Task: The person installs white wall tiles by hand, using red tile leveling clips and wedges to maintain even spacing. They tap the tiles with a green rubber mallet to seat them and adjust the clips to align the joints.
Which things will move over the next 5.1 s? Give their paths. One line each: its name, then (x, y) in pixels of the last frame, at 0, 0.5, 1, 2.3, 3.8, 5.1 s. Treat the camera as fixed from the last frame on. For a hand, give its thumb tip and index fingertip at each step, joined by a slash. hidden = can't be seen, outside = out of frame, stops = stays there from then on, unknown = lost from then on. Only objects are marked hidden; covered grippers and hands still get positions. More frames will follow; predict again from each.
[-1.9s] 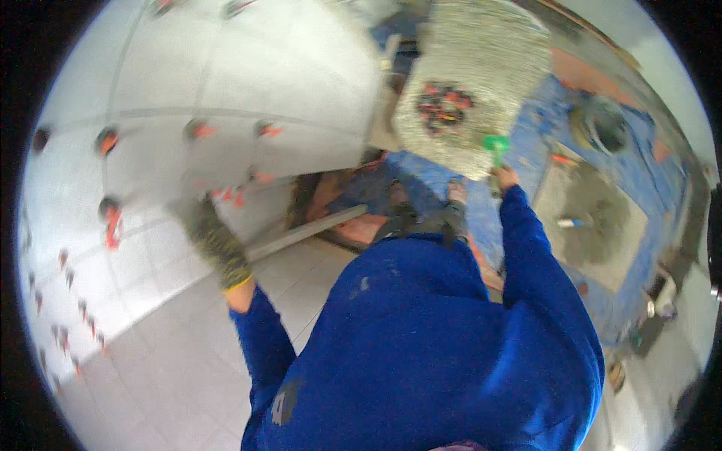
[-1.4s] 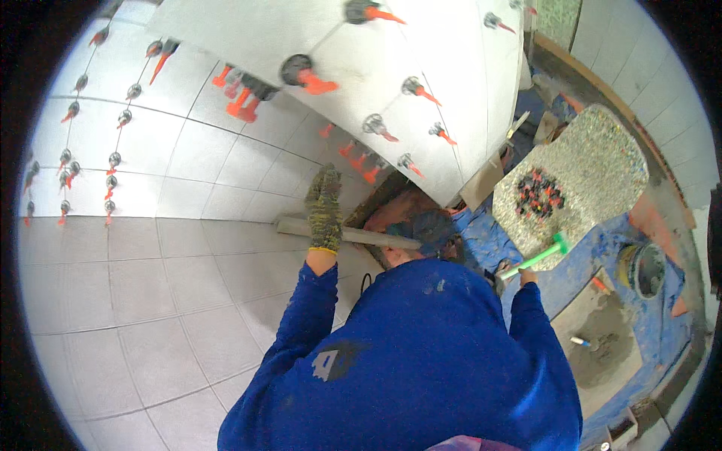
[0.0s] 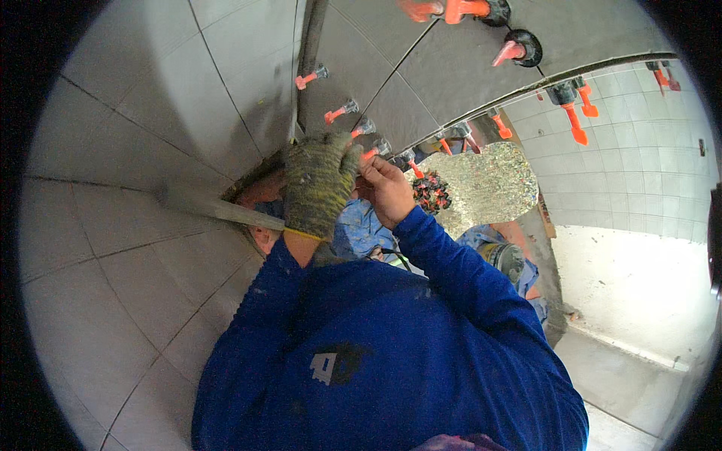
red and black tile leveling clip: (377, 150) hidden hidden (370, 154) (370, 154) (370, 181)
left hand: (357, 160)/(352, 140) (375, 159)/(368, 149) (363, 156)/(351, 143) (296, 84)/(294, 79) (296, 114)/(299, 105) (350, 182)/(356, 171)
right hand: (363, 165)/(351, 163) (361, 170)/(354, 159) (342, 163)/(337, 159) (279, 133)/(272, 136) (319, 118)/(300, 120) (370, 178)/(348, 175)

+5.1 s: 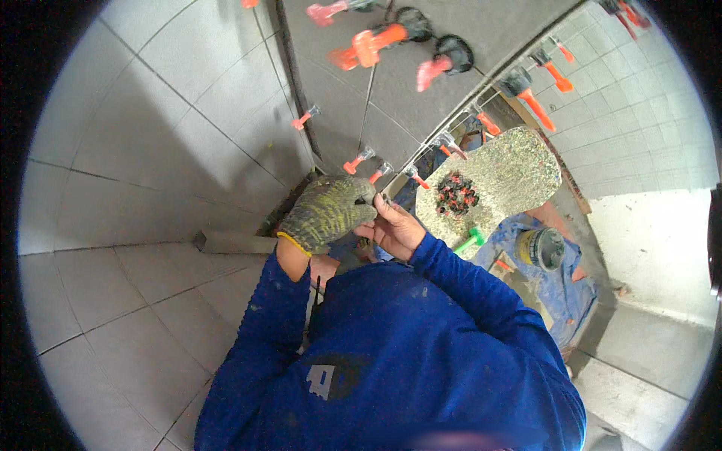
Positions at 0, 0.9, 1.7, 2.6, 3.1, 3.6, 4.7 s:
red and black tile leveling clip: (381, 201) hidden hidden (376, 205) (390, 216) (402, 227) (427, 226)
red and black tile leveling clip: (360, 160) hidden hidden (363, 161) (363, 161) (361, 160) (414, 206)
left hand: (362, 205)/(367, 194) (358, 160)/(337, 150) (337, 162)/(337, 152) (349, 165)/(352, 158) (347, 172)/(350, 159) (358, 160)/(348, 159) (376, 209)/(375, 203)
right hand: (381, 198)/(361, 198) (334, 171)/(330, 173) (334, 169)/(332, 170) (361, 205)/(355, 194) (378, 225)/(373, 208) (389, 236)/(384, 222) (424, 243)/(417, 210)

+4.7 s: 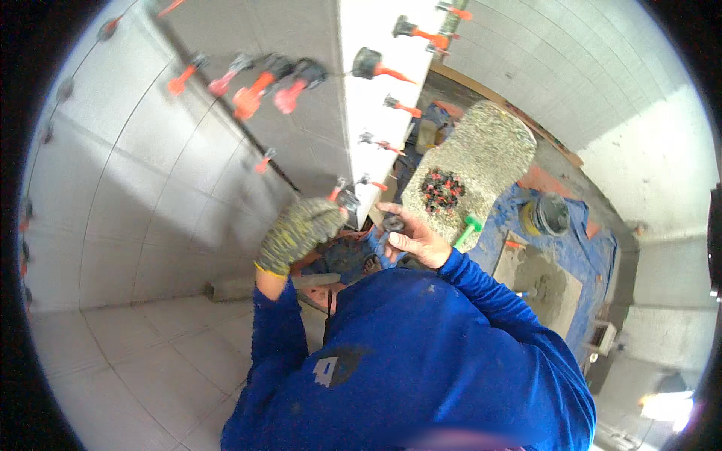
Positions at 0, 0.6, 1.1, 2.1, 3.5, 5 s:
red and black tile leveling clip: (393, 223) (644, 313) hidden hidden hidden hidden
red and black tile leveling clip: (346, 204) (646, 286) hidden hidden hidden hidden
left hand: (336, 220)/(338, 216) (323, 194)/(326, 181) (285, 200)/(290, 185) (340, 206)/(331, 199) (335, 213)/(339, 206) (277, 159)/(271, 156)
right hand: (392, 238)/(381, 211) (645, 281)/(655, 297) (514, 256)/(519, 261) (336, 209)/(334, 209) (347, 222)/(348, 232) (267, 177)/(264, 177)

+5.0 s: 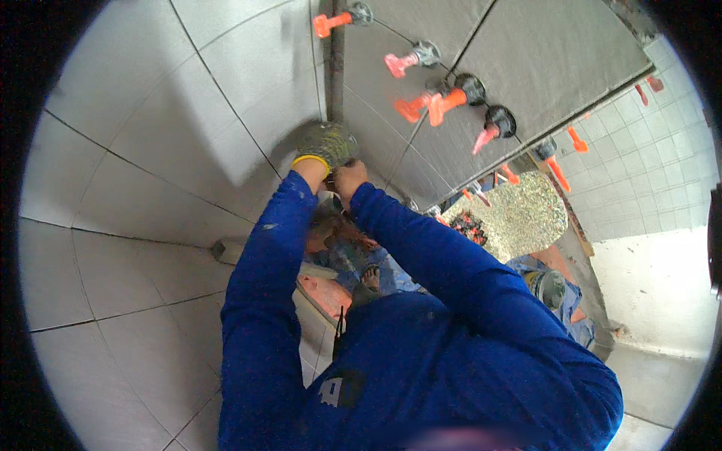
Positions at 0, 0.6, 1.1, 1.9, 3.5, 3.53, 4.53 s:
red and black tile leveling clip: hidden hidden (346, 144) (343, 144) (424, 255) (427, 252) (447, 271)
left hand: (347, 148)/(340, 142) (346, 160)/(348, 148) (341, 154)/(340, 145) (342, 137)/(340, 144) (414, 238)/(411, 214) (414, 231)/(408, 208) (406, 210)/(404, 198)
right hand: (330, 161)/(325, 159) (333, 164)/(334, 163) (330, 163)/(328, 161) (332, 160)/(327, 160) (434, 230)/(422, 229) (436, 232)/(424, 232) (450, 255)/(445, 255)

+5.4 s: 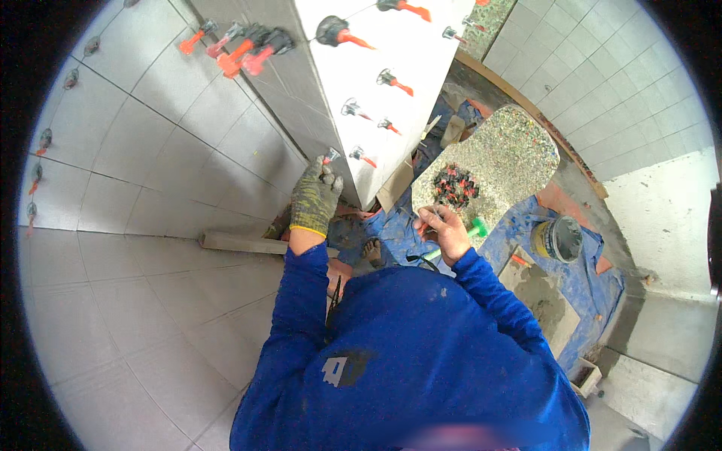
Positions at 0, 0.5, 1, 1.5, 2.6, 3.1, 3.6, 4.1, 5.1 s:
red and black tile leveling clip: (426, 229) (473, 253) (450, 246) (582, 272) hidden hidden hidden hidden hidden
red and black tile leveling clip: (329, 158) (309, 164) (434, 228) (578, 275) hidden hidden hidden hidden hidden
left hand: (332, 164)/(331, 160) (325, 176)/(315, 172) (439, 241)/(443, 224) (424, 246)/(425, 232) (377, 286)/(386, 274) (347, 322)/(349, 313) (347, 310)/(348, 303) (345, 314)/(345, 310) (416, 314)/(418, 314)
right hand: (425, 212)/(420, 214) (475, 234)/(469, 235) (452, 230)/(444, 224) (589, 270)/(596, 268) (495, 284)/(497, 284) (473, 302)/(472, 301) (493, 278)/(496, 277) (471, 285)/(472, 283) (439, 15)/outside

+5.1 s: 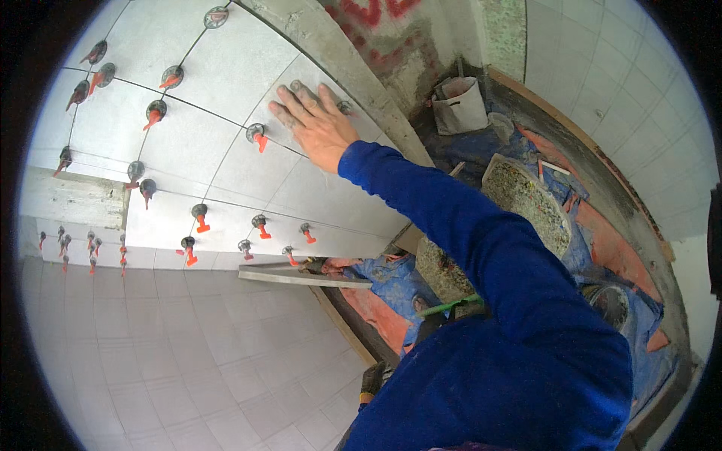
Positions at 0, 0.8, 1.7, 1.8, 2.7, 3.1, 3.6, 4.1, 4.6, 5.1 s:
cement-stained tile leveling clip: (344, 108) (344, 108) (346, 112) (345, 113) (350, 149) (344, 160) (337, 171) (331, 181) (331, 181) hidden
left hand: (380, 362)/(386, 362) (378, 337)/(378, 329) (343, 117)/(356, 122) (346, 117)/(358, 124) (327, 170)/(354, 160) (317, 152)/(318, 156) (319, 149)/(312, 149) (305, 157)/(319, 155) (307, 162)/(326, 158) (273, 156)/(261, 148)
right hand: (297, 132)/(280, 104) (335, 98)/(326, 85) (342, 119)/(342, 130) (343, 119)/(344, 130) (353, 153)/(364, 156) (325, 152)/(328, 167) (323, 153)/(318, 158) (317, 153)/(328, 160) (325, 145)/(333, 162) (299, 149)/(314, 158)

